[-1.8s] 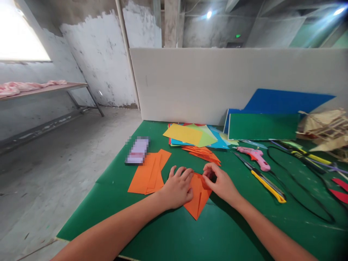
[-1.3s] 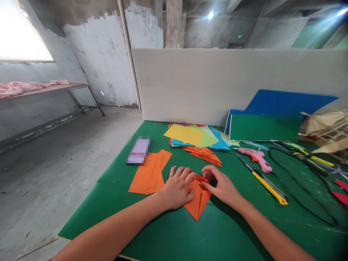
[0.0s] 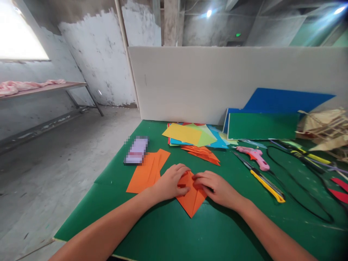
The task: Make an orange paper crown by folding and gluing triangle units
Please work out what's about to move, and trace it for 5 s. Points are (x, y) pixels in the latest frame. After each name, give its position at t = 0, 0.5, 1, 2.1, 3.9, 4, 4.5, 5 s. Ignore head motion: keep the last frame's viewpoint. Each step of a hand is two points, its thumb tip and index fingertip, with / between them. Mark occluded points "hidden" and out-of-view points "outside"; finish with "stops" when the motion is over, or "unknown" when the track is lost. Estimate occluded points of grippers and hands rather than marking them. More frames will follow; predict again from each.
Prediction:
left hand: (188, 187)/(191, 173) (178, 171)/(180, 163) (176, 171)/(175, 165) (177, 175)/(177, 178) (175, 177)/(172, 184) (175, 177)/(172, 184) (176, 177)/(172, 184) (175, 179)/(171, 182)
right hand: (202, 185)/(195, 189) (198, 181)/(188, 170) (201, 185)/(186, 182) (201, 187)/(184, 181) (200, 184)/(186, 172) stops

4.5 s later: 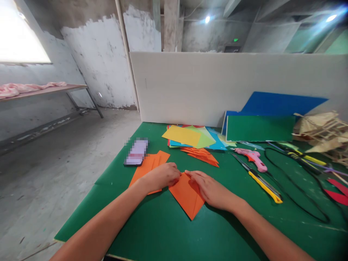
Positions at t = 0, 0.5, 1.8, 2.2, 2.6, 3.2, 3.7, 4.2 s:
orange folded paper triangle unit: (188, 194) (187, 195) (186, 194) (188, 195) (189, 196) (191, 196) (191, 196) (191, 186)
left hand: (176, 179)/(172, 186) (174, 181)/(171, 184) (168, 177)/(167, 184) (178, 180)/(174, 177) (186, 183)/(182, 181) (184, 186)/(186, 178) (187, 188)/(184, 178) (184, 175)/(184, 176)
right hand: (199, 186)/(186, 173) (199, 185)/(186, 173) (200, 185)/(192, 183) (200, 185)/(194, 185) (199, 184)/(193, 183) (200, 185)/(191, 175) (202, 185)/(192, 174) (201, 177)/(199, 166)

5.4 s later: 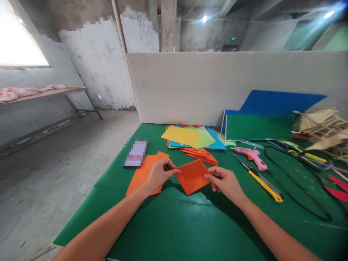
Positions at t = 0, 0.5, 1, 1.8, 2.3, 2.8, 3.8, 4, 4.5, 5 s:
orange folded paper triangle unit: (192, 177) (188, 189) (190, 189) (191, 189) (186, 186) (187, 188) (188, 179) (189, 178) (186, 177) (185, 177)
left hand: (180, 171)/(174, 172) (168, 184)/(174, 190) (190, 206)/(189, 178) (192, 212)/(191, 175) (179, 182)/(191, 176) (179, 181)/(191, 177) (185, 194)/(183, 188) (181, 181)/(176, 185) (171, 183)/(168, 184) (166, 183)/(168, 183)
right hand: (204, 175)/(204, 177) (206, 187)/(199, 188) (202, 187)/(203, 191) (205, 184)/(211, 187) (187, 198)/(186, 202) (198, 200)/(187, 213) (204, 188)/(195, 186) (202, 182)/(195, 178) (198, 180)/(193, 174) (198, 180)/(192, 173)

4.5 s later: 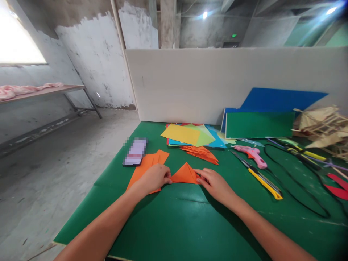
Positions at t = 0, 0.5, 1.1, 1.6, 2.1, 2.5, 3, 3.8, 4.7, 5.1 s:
orange folded paper triangle unit: (185, 175) (185, 175) (187, 176) (189, 177) (199, 179) (202, 177) (203, 179) stops
left hand: (171, 181)/(168, 182) (166, 181)/(168, 181) (184, 180)/(175, 181) (184, 179)/(183, 180) (189, 177)/(185, 171) (188, 173)/(184, 172) (189, 176)/(183, 177) (191, 173)/(184, 172) (189, 170)/(183, 174) (189, 168)/(183, 172)
right hand: (197, 178)/(192, 172) (198, 178)/(192, 171) (197, 179)/(193, 174) (196, 178)/(193, 171) (202, 171)/(200, 174) (206, 169)/(205, 173) (206, 169)/(203, 170) (208, 168)/(206, 169) stops

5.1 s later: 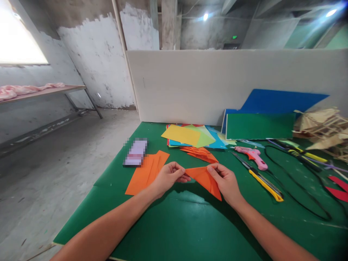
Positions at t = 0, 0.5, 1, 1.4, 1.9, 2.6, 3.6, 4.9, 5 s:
orange folded paper triangle unit: (205, 180) (200, 188) (197, 182) (193, 173) (191, 176) (192, 176) (193, 178) (193, 183) (193, 183)
left hand: (190, 169)/(183, 173) (197, 187)/(194, 191) (196, 183)/(192, 185) (192, 175)/(187, 159) (193, 184)/(194, 166) (192, 183)/(192, 169) (187, 179)/(192, 173) (185, 183)/(187, 182) (185, 183)/(187, 182)
right hand: (209, 168)/(208, 172) (199, 177)/(199, 181) (200, 176)/(197, 176) (199, 176)/(203, 183) (197, 179)/(199, 183) (196, 181)/(194, 176) (199, 176)/(194, 166) (199, 181)/(195, 176) (199, 181)/(196, 180)

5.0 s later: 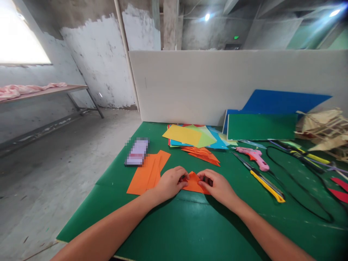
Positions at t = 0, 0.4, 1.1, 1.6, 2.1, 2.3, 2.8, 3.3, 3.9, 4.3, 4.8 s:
left hand: (186, 183)/(187, 182) (187, 179)/(187, 182) (186, 179)/(186, 182) (186, 178)/(187, 181) (187, 183)/(187, 187) (187, 183)/(188, 187) (186, 185)/(186, 189) (184, 198)/(191, 194) (183, 193)/(192, 193) (184, 193)/(194, 193) (188, 190)/(189, 190)
right hand: (200, 181)/(197, 180) (201, 182)/(198, 186) (199, 181)/(199, 185) (200, 179)/(200, 184) (201, 184)/(199, 187) (200, 185)/(200, 189) (201, 186)/(201, 190) (199, 188)/(199, 191) (198, 186)/(185, 182) (211, 180)/(200, 186) (200, 195)/(195, 186)

